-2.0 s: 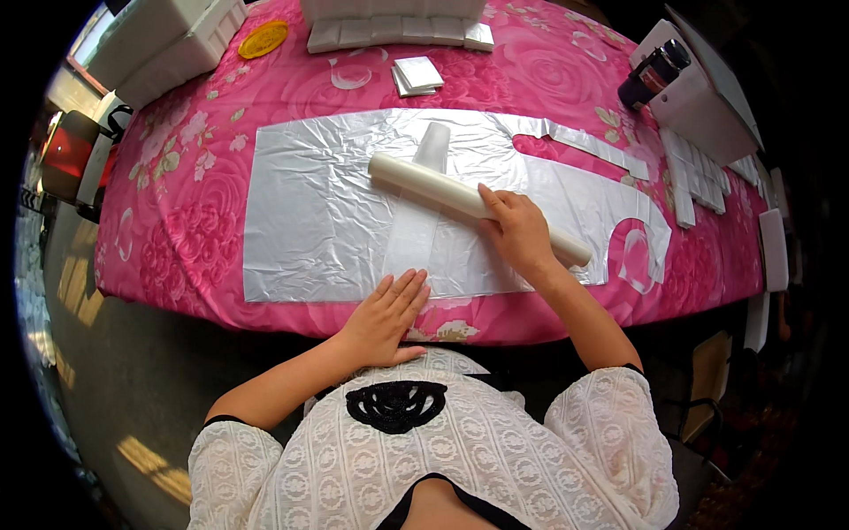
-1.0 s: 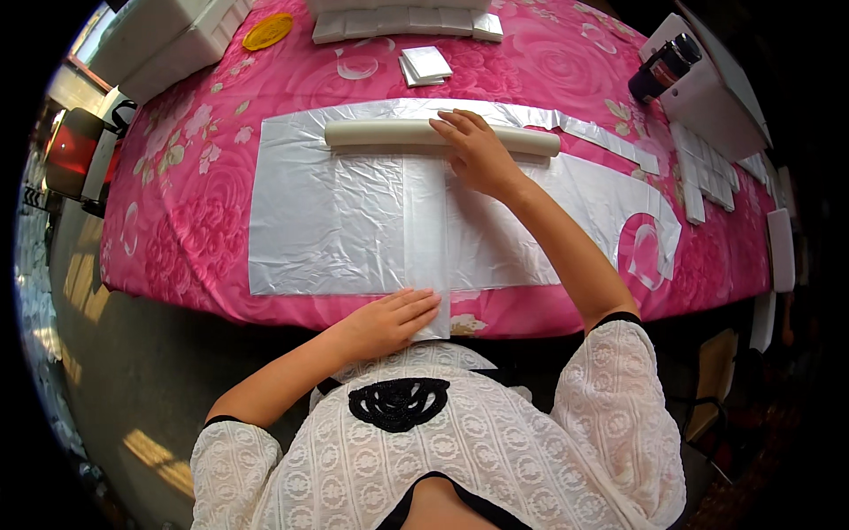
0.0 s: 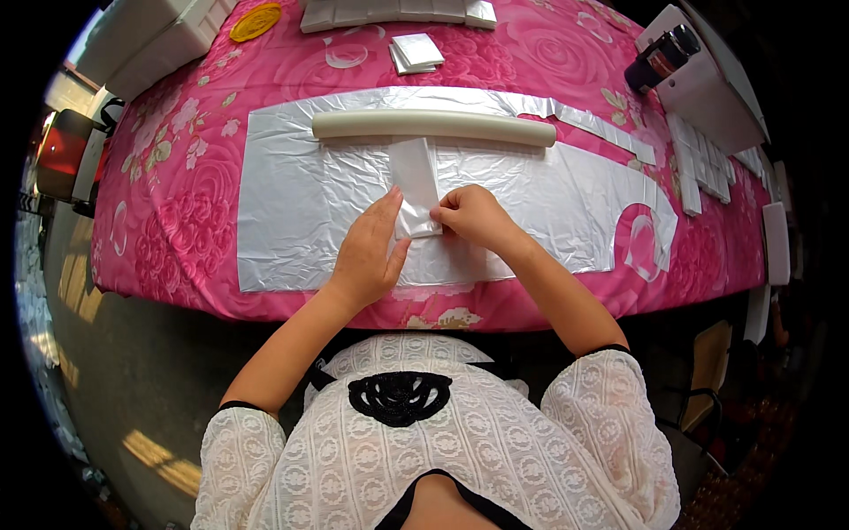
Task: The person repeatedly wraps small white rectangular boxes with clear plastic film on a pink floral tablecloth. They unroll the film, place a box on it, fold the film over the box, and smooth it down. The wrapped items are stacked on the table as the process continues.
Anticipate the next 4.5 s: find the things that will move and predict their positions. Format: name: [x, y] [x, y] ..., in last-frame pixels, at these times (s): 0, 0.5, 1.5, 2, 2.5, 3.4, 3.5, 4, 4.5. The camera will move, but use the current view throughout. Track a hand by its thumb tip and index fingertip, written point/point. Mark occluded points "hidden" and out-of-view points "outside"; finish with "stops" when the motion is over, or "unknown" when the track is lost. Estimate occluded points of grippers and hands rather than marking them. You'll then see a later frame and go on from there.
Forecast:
thin white plastic apron: [417, 189] [415, 189] [420, 204] [420, 198] [426, 198] [330, 303] [332, 323] [418, 42] [422, 50]
left hand: [409, 242]/[398, 196] [411, 257]/[413, 223] [402, 212]/[382, 183] [412, 221]/[399, 175] [449, 253]/[418, 178] [334, 332]/[341, 332] [338, 338]/[335, 335] [355, 313]/[355, 291] [355, 317]/[356, 295]
right hand: [436, 212]/[440, 224] [437, 225]/[424, 194] [434, 203]/[443, 219] [430, 196]/[445, 215] [435, 215]/[450, 220] [317, 342]/[303, 316] [332, 330]/[325, 317] [436, 53]/[438, 54] [483, 130]/[485, 105]

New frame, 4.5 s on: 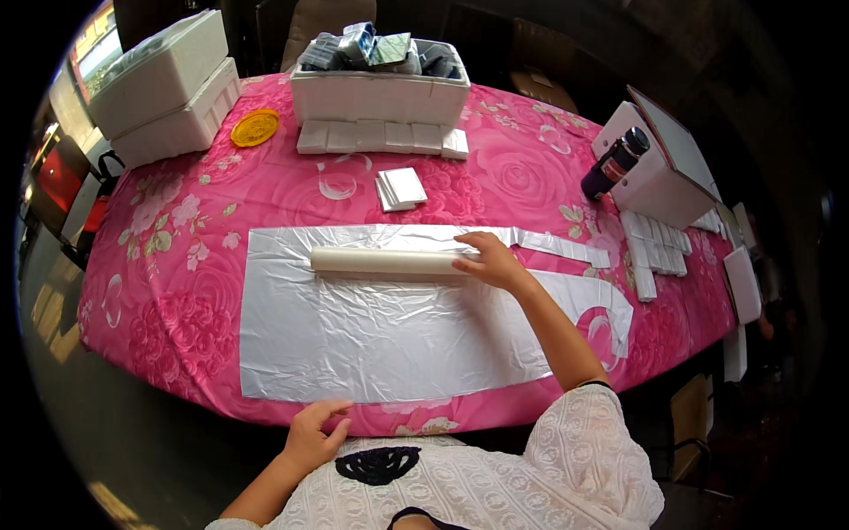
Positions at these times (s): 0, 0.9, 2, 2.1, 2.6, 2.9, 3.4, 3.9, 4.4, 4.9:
white rolling tube: [411, 262] [466, 340] [498, 335] [488, 342] [483, 340] stops
thin white plastic apron: [431, 318] [466, 307] [433, 327] [423, 321] [411, 318] [432, 323] [424, 305] [416, 299] [416, 296] [385, 312]
left hand: [348, 425]/[349, 407] [466, 400]/[473, 352] [359, 330]/[359, 329] [315, 325]/[316, 323] [256, 308]/[258, 302] [375, 325]/[388, 301] [458, 348]/[456, 308] [460, 345]/[456, 308] [464, 348]/[461, 309] [464, 347]/[464, 306]
right hand: [456, 261]/[457, 236] [575, 297]/[581, 279] [466, 410]/[486, 391] [465, 420]/[495, 403] [482, 418]/[498, 412] [482, 418]/[498, 413] [473, 384]/[491, 383] [499, 231]/[489, 230] [411, 241]/[406, 211] [413, 346]/[401, 323]

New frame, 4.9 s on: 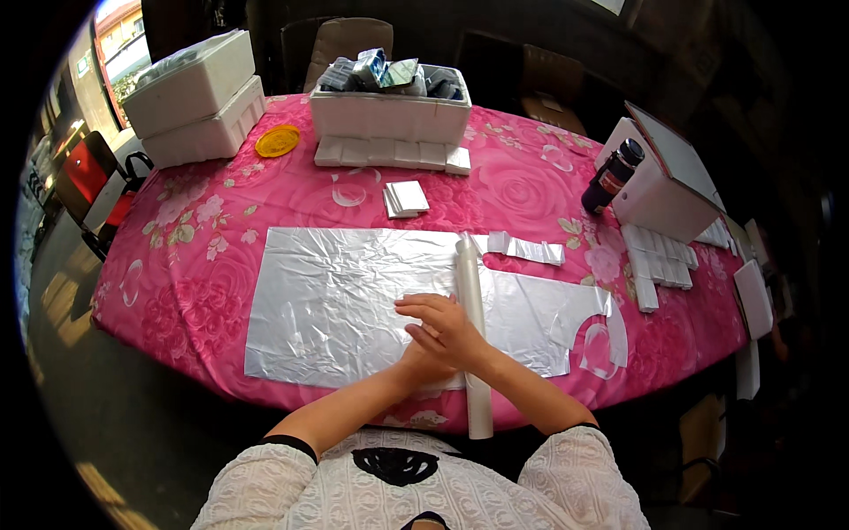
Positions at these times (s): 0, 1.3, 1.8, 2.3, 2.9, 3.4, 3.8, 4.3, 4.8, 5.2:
white rolling tube: [474, 331] [278, 321] [335, 280] [359, 302] [355, 373] [346, 386] [350, 393] [374, 365] [391, 313] [404, 309]
thin white plastic apron: [385, 305] [279, 296] [335, 259] [365, 275] [372, 348] [363, 362] [440, 310] [413, 324] [400, 337] [398, 335]
left hand: [460, 348]/[462, 308] [294, 419]/[279, 404] [314, 410]/[336, 389] [351, 410]/[357, 395] [325, 409]/[334, 423] [323, 419]/[330, 431] [308, 444]/[311, 446] [331, 385]/[332, 357] [387, 429]/[399, 377] [390, 432]/[405, 387]
right hand: [407, 334]/[396, 311] [256, 343]/[250, 306] [308, 279]/[313, 270] [337, 303]/[344, 288] [421, 263]/[423, 259] [401, 300]/[402, 306] [495, 251]/[494, 258] [446, 260]/[446, 265] [428, 259]/[431, 255] [443, 329]/[437, 301]

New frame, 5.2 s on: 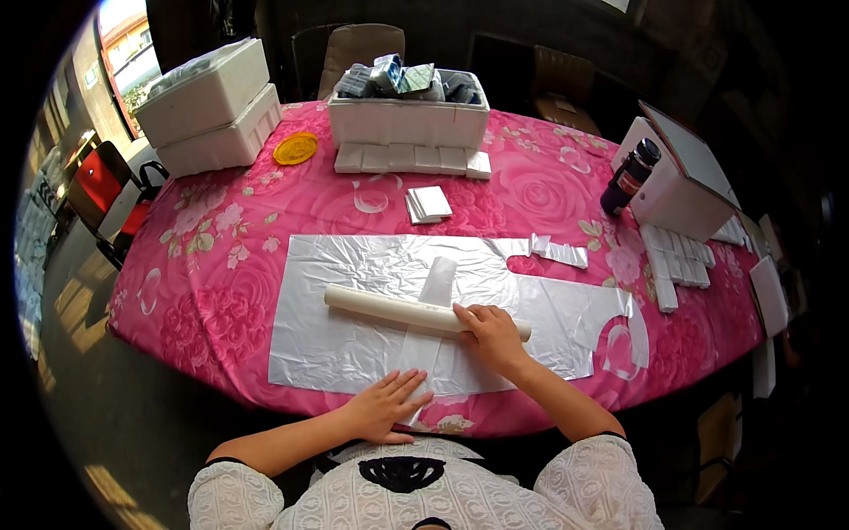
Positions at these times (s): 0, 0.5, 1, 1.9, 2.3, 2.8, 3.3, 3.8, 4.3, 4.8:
white rolling tube: [427, 315] [447, 362] [423, 259] stops
thin white plastic apron: [422, 342] [421, 331] [422, 344] [423, 352] [423, 318] [421, 319] [424, 331] [421, 337] [433, 334] [434, 335]
left hand: [415, 438]/[430, 393] [419, 428]/[441, 394] [419, 426]/[439, 403] [408, 383]/[416, 355] [423, 371]/[422, 332] [427, 379]/[422, 339] [416, 380]/[417, 369] [412, 348]/[395, 321] [436, 363]/[433, 322] [449, 374]/[424, 311]
right hand: [467, 334]/[461, 307] [494, 365]/[482, 340] [460, 273]/[449, 250] [440, 370]/[433, 359] [434, 335]/[440, 347] [437, 351]/[430, 321] [448, 349]/[433, 343] [436, 339]/[441, 349] [434, 332]/[446, 345] [448, 356]/[459, 350]

